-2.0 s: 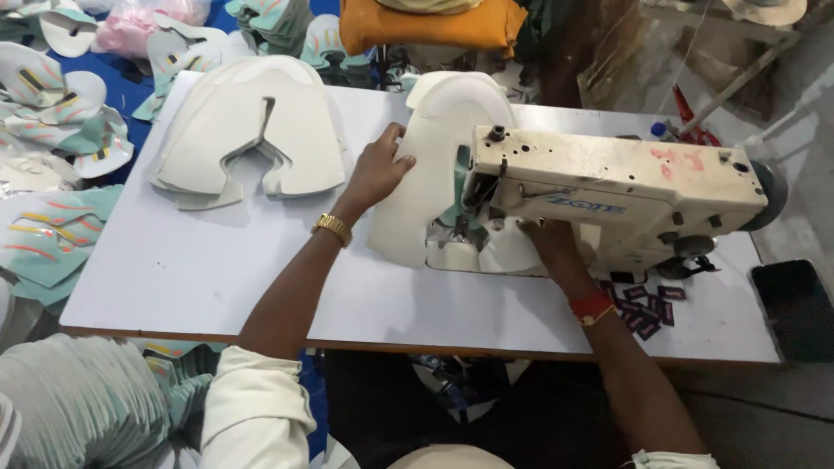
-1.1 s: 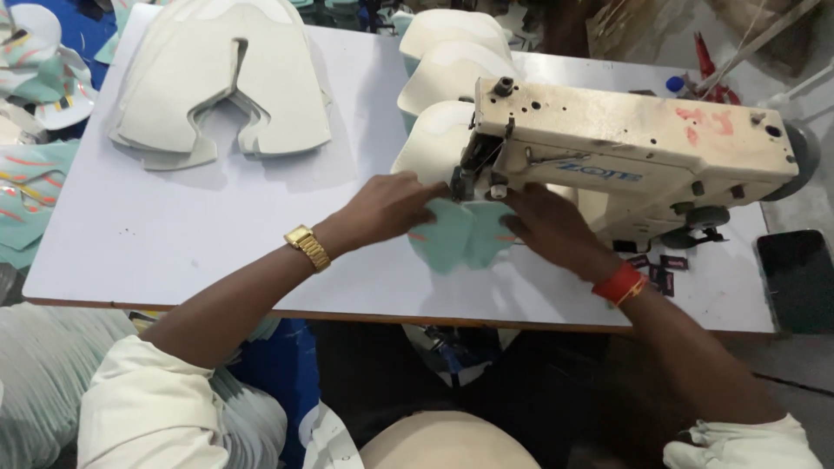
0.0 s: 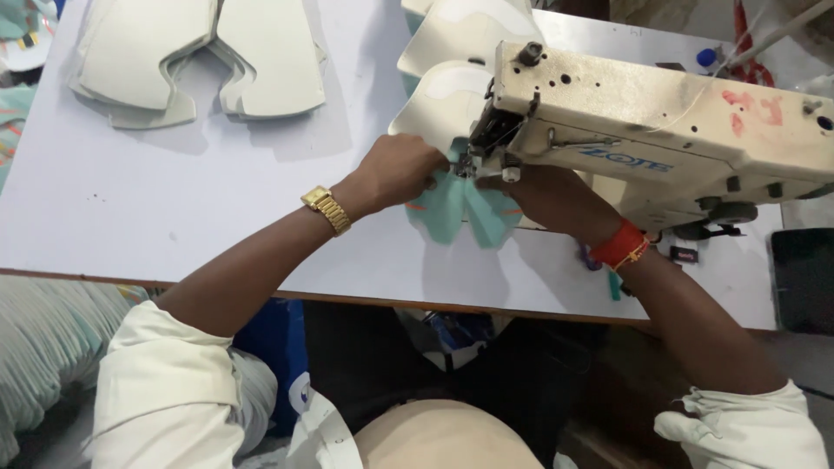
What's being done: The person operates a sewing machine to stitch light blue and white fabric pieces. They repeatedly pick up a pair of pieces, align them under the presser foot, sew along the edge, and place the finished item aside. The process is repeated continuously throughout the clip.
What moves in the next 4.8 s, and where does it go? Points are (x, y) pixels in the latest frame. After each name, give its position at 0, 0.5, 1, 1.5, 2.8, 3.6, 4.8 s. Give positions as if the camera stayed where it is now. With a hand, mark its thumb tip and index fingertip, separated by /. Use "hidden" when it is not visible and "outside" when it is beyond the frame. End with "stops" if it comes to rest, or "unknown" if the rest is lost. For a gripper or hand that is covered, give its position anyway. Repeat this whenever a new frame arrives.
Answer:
white and mint shoe upper: (450, 138) (444, 139) (448, 132) (446, 121) (472, 77) stops
white and mint shoe upper: (206, 33) (206, 33) (206, 33) (206, 33) (206, 33) outside (488, 202)
left hand: (426, 179)/(438, 173) (418, 165)/(435, 164) (420, 162)/(439, 157) (423, 193)/(447, 130) (378, 92)/(373, 45) outside (441, 241)/(455, 220)
right hand: (501, 191)/(478, 179) (504, 181)/(490, 172) (512, 184)/(507, 162) (482, 199)/(500, 167) (487, 220)/(500, 177) (487, 239)/(515, 189) (563, 257)/(534, 233)

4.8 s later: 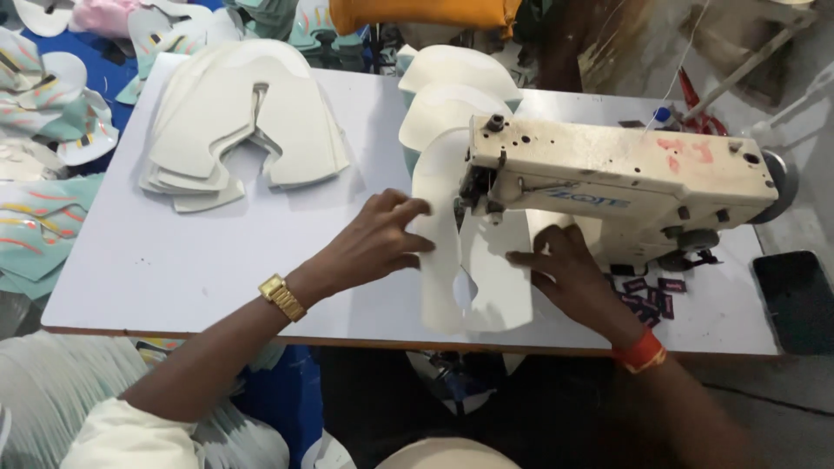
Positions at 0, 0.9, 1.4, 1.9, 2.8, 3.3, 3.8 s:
white and mint shoe upper: (463, 228) (451, 189) (448, 187) (441, 181) (440, 180) (434, 172) (428, 161)
left hand: (420, 261)/(431, 243) (433, 223)/(444, 221) (433, 226)/(441, 223) (427, 212)/(439, 211) (421, 203)/(437, 203) (425, 234)/(445, 181) (429, 219)/(444, 161)
right hand: (537, 275)/(509, 254) (522, 238)/(481, 225) (504, 231)/(475, 222) (485, 220)/(474, 206) (504, 226)/(510, 218) (476, 243)/(492, 203) (473, 229)/(484, 200)

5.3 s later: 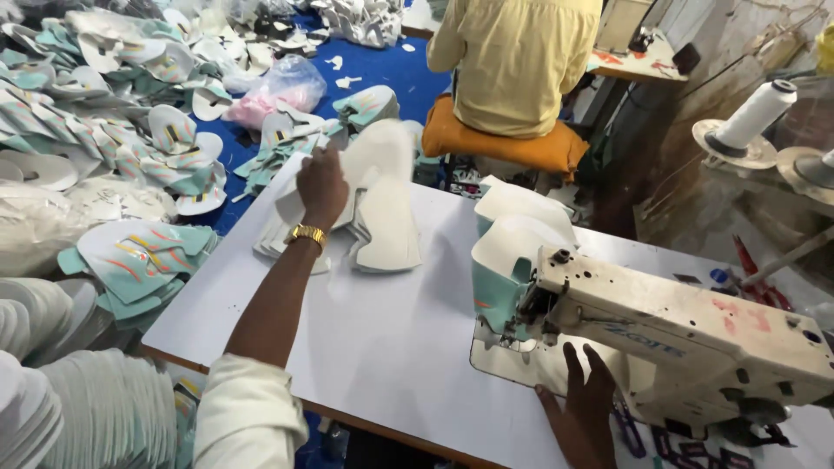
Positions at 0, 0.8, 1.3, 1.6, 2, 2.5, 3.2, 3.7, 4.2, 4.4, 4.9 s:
white and mint shoe upper: (358, 169) (521, 288) (537, 338) (528, 316) (522, 303) (518, 299) (516, 293) (513, 292) (514, 281) stops
left hand: (335, 173)/(327, 154) (492, 287)/(487, 259) (499, 370)/(506, 357) (510, 359)/(511, 346) (493, 331)/(502, 330) (494, 329)/(502, 326) (488, 315)/(502, 315) (491, 311)/(504, 307) (487, 336)/(511, 289) (488, 331)/(510, 283) (490, 324)/(510, 280)
right hand: (540, 389)/(568, 346) (585, 352)/(601, 329) (576, 400)/(562, 376) (556, 368)/(546, 344) (566, 353)/(537, 336) (553, 347)/(528, 329) (560, 336)/(560, 334) (548, 345)/(558, 331) (533, 354)/(541, 328) (531, 348)/(544, 326) (529, 343)/(539, 317)

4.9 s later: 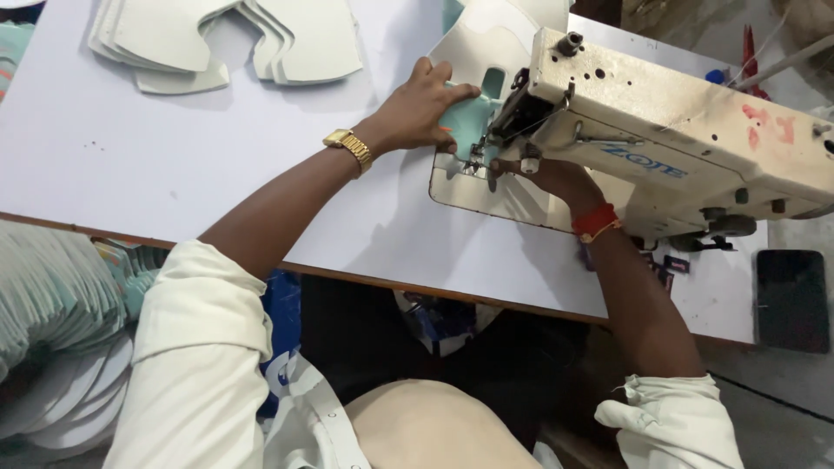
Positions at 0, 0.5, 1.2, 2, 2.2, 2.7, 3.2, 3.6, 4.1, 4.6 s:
white and mint shoe upper: (480, 81) (544, 2) stops
white and mint shoe upper: (228, 13) outside outside (505, 140) (510, 164) (522, 150) (500, 129) (492, 128) (484, 120) (485, 112)
left hand: (451, 150)/(476, 92) outside outside (415, 156)/(435, 141) (427, 170)/(452, 176) (496, 214)/(494, 203) (460, 167)/(471, 164) (458, 166)/(468, 164) (453, 157)/(463, 157) (451, 144)/(464, 144)
right hand: (494, 169)/(506, 140) (495, 221)/(530, 170) (509, 210)/(544, 164) (567, 219)/(556, 185) (561, 228)/(540, 200) (533, 218)/(522, 201) (547, 184)/(518, 170) (554, 189)/(511, 172) (516, 179)/(507, 159) (520, 163)/(509, 150)

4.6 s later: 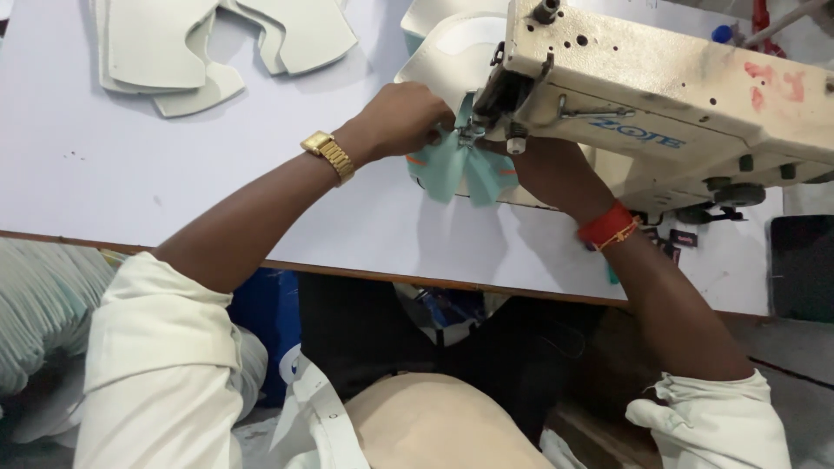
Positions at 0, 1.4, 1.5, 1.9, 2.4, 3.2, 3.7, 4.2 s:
white and mint shoe upper: (459, 98) (452, 74) (451, 73) (452, 65) outside stops
white and mint shoe upper: (219, 16) (219, 16) (219, 16) (219, 16) (227, 3) outside (456, 94) (480, 149)
left hand: (432, 133)/(445, 131) (428, 150)/(451, 83) (427, 149)/(450, 82) (430, 139)/(448, 75) (247, 13)/outside outside (418, 95)/(414, 45) (444, 203)/(454, 183)
right hand: (504, 147)/(492, 134) (485, 160)/(494, 132) (487, 159)/(496, 125) (493, 151)/(508, 123) (498, 217)/(528, 163) (513, 201)/(552, 153) (530, 164)/(547, 137) (539, 217)/(525, 193)

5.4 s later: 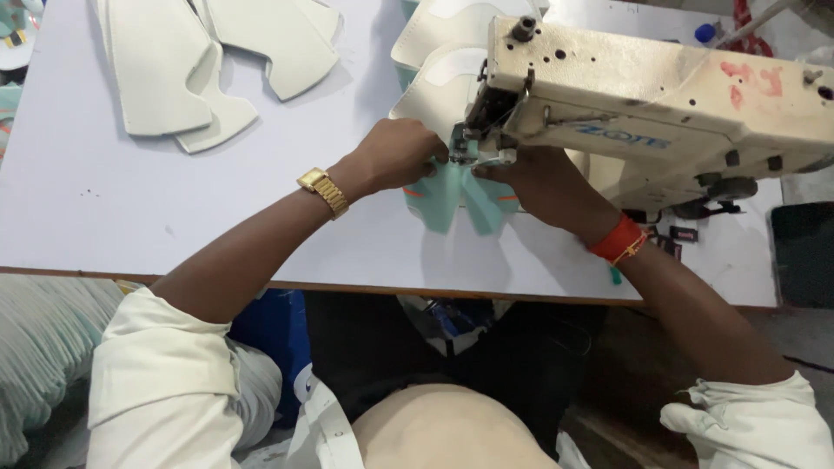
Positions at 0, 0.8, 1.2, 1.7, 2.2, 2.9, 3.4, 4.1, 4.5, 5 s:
white and mint shoe upper: (446, 128) (442, 118) (448, 110) (444, 98) (442, 94) (446, 83) stops
white and mint shoe upper: (215, 36) (215, 36) (215, 36) (215, 36) (215, 36) (187, 45) (187, 7) (439, 103) (467, 178) (480, 154)
left hand: (427, 170)/(438, 165) (419, 153)/(433, 151) (426, 145)/(437, 135) (426, 175)/(441, 110) (425, 162)/(438, 100) (236, 53)/(178, 22) (177, 40)/(124, 6) (412, 98)/(410, 68) (396, 184)/(414, 168) (454, 207)/(456, 188)
right hand: (516, 182)/(476, 169) (509, 164)/(506, 153) (500, 167)/(505, 155) (480, 179)/(495, 167) (488, 174)/(498, 150) (489, 218)/(516, 164) (487, 214)/(519, 163) (540, 154)/(573, 133) (561, 224)/(541, 198) (516, 210)/(499, 187)

